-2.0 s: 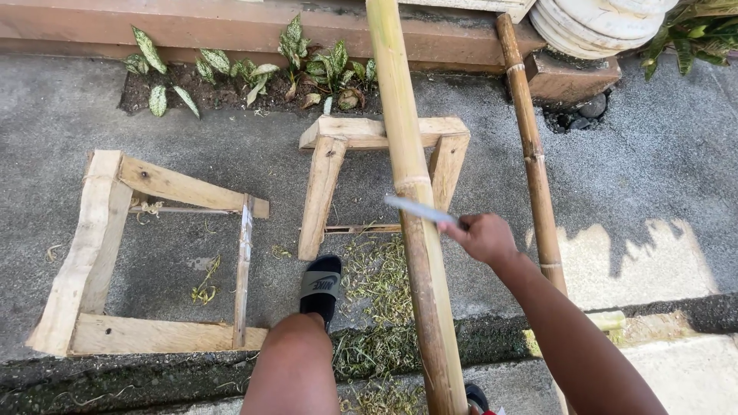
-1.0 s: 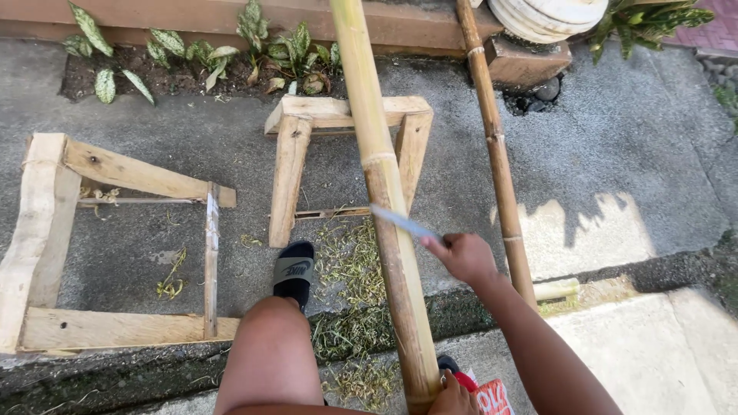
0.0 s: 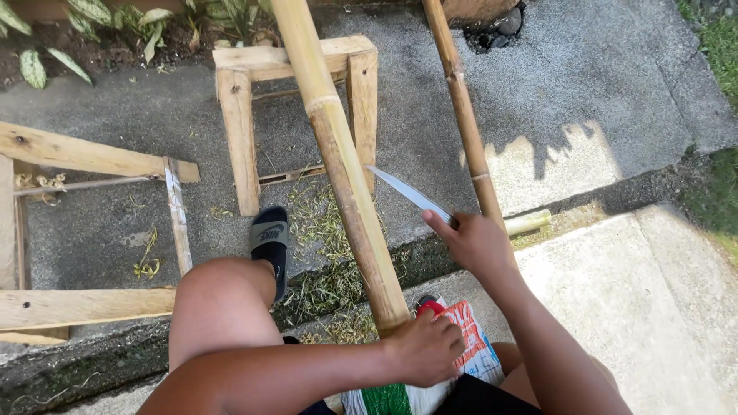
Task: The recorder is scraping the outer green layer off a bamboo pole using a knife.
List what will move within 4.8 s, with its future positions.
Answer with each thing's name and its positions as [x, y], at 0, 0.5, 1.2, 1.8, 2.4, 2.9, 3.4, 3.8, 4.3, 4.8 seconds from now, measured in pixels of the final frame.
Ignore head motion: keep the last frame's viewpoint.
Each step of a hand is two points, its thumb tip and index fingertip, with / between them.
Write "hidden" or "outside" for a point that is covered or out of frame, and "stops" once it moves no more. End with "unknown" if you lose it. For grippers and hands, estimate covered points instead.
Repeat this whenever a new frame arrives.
large steel knife: [422, 202] [531, 250] [550, 254] [539, 256] [531, 235] [509, 238] [429, 243] [362, 281] [358, 206] [367, 208]
thick yellow-green bamboo pole: [329, 121] [338, 116] [347, 129] [345, 134] [345, 128] [346, 118] [329, 118] [322, 131] stops
left hand: [455, 369]/[448, 339] [421, 327]/[390, 298] [389, 256]/[376, 218] [398, 307]/[378, 278] [383, 269]/[363, 217] [372, 217]/[339, 179] [386, 298]/[357, 283] [391, 320]/[365, 296] stops
right hand: [428, 217]/[457, 249] [549, 251]/[516, 286] [563, 263]/[526, 292] [548, 258]/[517, 290] [533, 252]/[505, 287] [512, 252]/[496, 289] [438, 268]/[435, 294] [373, 285]/[389, 276] [371, 227]/[385, 243] [378, 233]/[389, 248]

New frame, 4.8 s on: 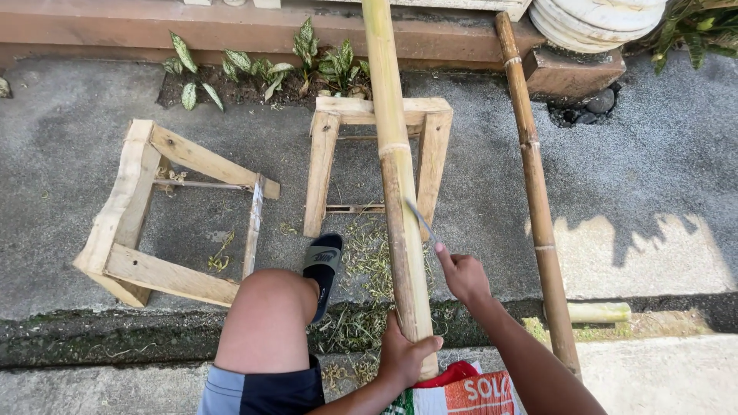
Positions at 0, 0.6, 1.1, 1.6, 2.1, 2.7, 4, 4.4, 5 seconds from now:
large steel knife: [429, 231] [502, 300] [522, 346] [564, 337] [490, 284] [437, 339] [549, 247] [500, 293] [436, 332]
thick yellow-green bamboo pole: [394, 152] [394, 157] [391, 163] [397, 171] [398, 165] [407, 151] [401, 155] [399, 143] [414, 155]
left hand: [439, 341]/[416, 317] [435, 326]/[419, 313] [435, 342]/[427, 325] [445, 353]/[418, 336] [437, 346]/[420, 325] [439, 366]/[429, 356] [438, 346]/[435, 339] [425, 354]/[425, 349] [422, 365]/[397, 364]
right hand: [436, 255]/[446, 275] [513, 280]/[497, 321] [507, 341]/[507, 371] [537, 345]/[545, 379] [485, 303]/[501, 327] [437, 362]/[474, 362] [529, 274]/[536, 315] [477, 319]/[479, 339] [444, 347]/[470, 355]

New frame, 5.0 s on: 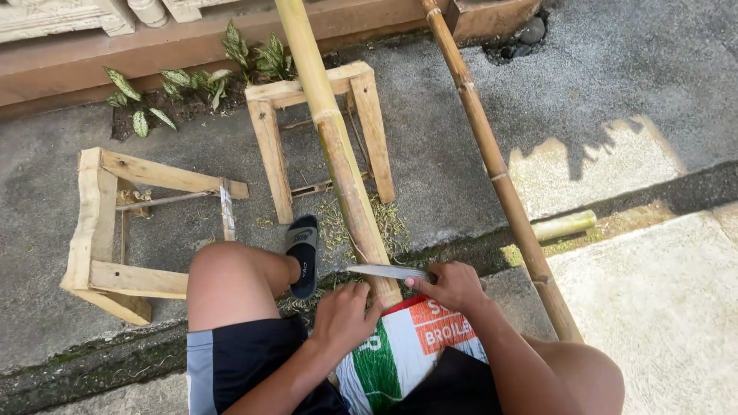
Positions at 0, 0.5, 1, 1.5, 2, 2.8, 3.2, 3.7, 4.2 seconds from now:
large steel knife: [399, 273] [408, 288] [410, 290] [410, 288] [411, 281] [411, 287] [408, 281] [409, 283] [403, 284]
thick yellow-green bamboo pole: [329, 121] [341, 113] [343, 116] [342, 113] [347, 107] [343, 110] [344, 117] [347, 115] [344, 130]
left hand: [385, 300]/[367, 307] [390, 264]/[366, 246] [390, 261]/[365, 246] [392, 261]/[367, 247] [394, 260]/[366, 243] [394, 257]/[367, 249] [392, 253]/[372, 256] [392, 257]/[368, 257] [386, 254]/[367, 258]
right hand: [406, 283]/[435, 285] [401, 304]/[437, 297] [401, 304]/[435, 297] [402, 300]/[437, 296] [402, 299]/[431, 292] [401, 301]/[432, 295] [398, 293]/[428, 294] [398, 298]/[432, 291] [392, 296]/[424, 295]

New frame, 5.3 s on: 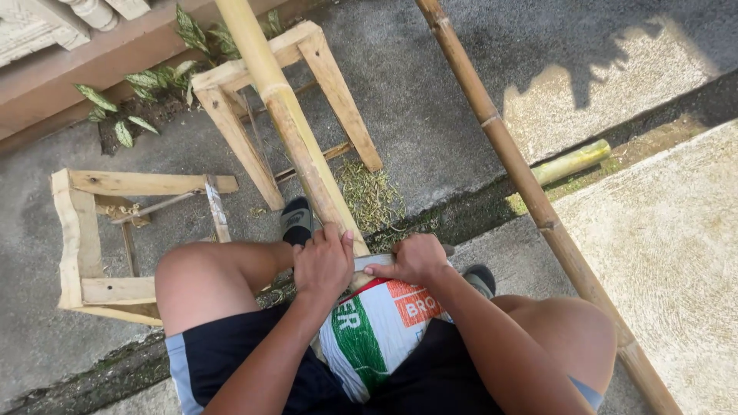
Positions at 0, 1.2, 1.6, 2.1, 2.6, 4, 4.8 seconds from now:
large steel knife: [381, 262] [375, 249] [368, 240] [371, 237] [372, 243] [371, 234] [358, 219]
left hand: [350, 228]/[334, 232] [343, 229]/[329, 234] [336, 213]/[322, 220] [339, 207]/[321, 203] [341, 211]/[317, 197] [339, 203]/[308, 188] [323, 176]/[290, 164]
right hand: [367, 269]/[406, 261] [360, 267]/[402, 259] [350, 255]/[397, 250] [353, 252]/[397, 250] [355, 256]/[397, 256] [355, 245]/[398, 245] [342, 227]/[385, 228]

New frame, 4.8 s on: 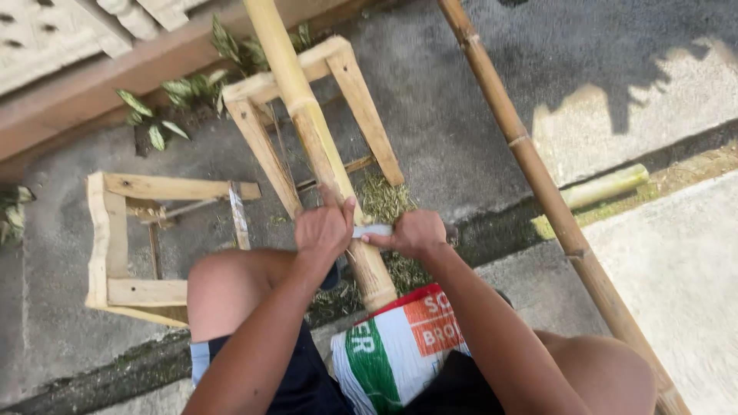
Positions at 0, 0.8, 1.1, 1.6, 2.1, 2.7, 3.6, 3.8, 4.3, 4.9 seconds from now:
large steel knife: [381, 232] [376, 217] [387, 241] [390, 238] [388, 229] [371, 189] [360, 168] [351, 152] [344, 124] [341, 107]
left hand: [349, 187]/[316, 173] [347, 181]/[310, 167] [357, 205]/[313, 185] [363, 205]/[320, 184] [361, 193]/[321, 173] [338, 156]/[302, 143] [331, 134]/[299, 123] [320, 120]/[290, 113] [313, 97]/[285, 90] [313, 79]/[288, 71]
right hand: [364, 239]/[408, 242] [360, 229]/[404, 236] [373, 252]/[415, 251] [378, 250]/[418, 248] [376, 241]/[419, 244] [356, 205]/[404, 212] [347, 177]/[394, 182] [337, 164]/[385, 169] [330, 135]/[376, 136] [326, 121]/[372, 120]

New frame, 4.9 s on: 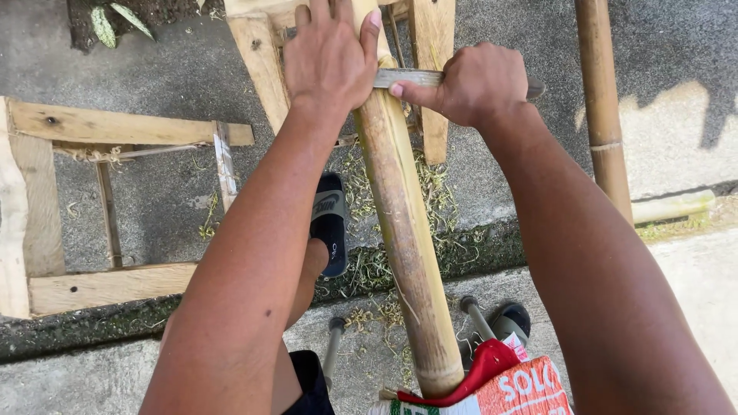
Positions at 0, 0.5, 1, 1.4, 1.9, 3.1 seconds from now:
large steel knife: [417, 78] [435, 100] [469, 258] [438, 216] [434, 200] [437, 221]
thick yellow-green bamboo pole: [371, 81] [387, 83] [388, 95] [372, 89] [371, 86] [373, 105]
left hand: [380, 18]/outside [414, 15]/outside [445, 216]/[380, 164] [412, 165]/[351, 122] [404, 138]/[350, 94] [407, 156]/[361, 123]
right hand: [392, 101]/[458, 106] [414, 106]/[471, 132] [448, 276]/[495, 275] [423, 240]/[478, 247] [417, 220]/[470, 234] [416, 240]/[474, 255]

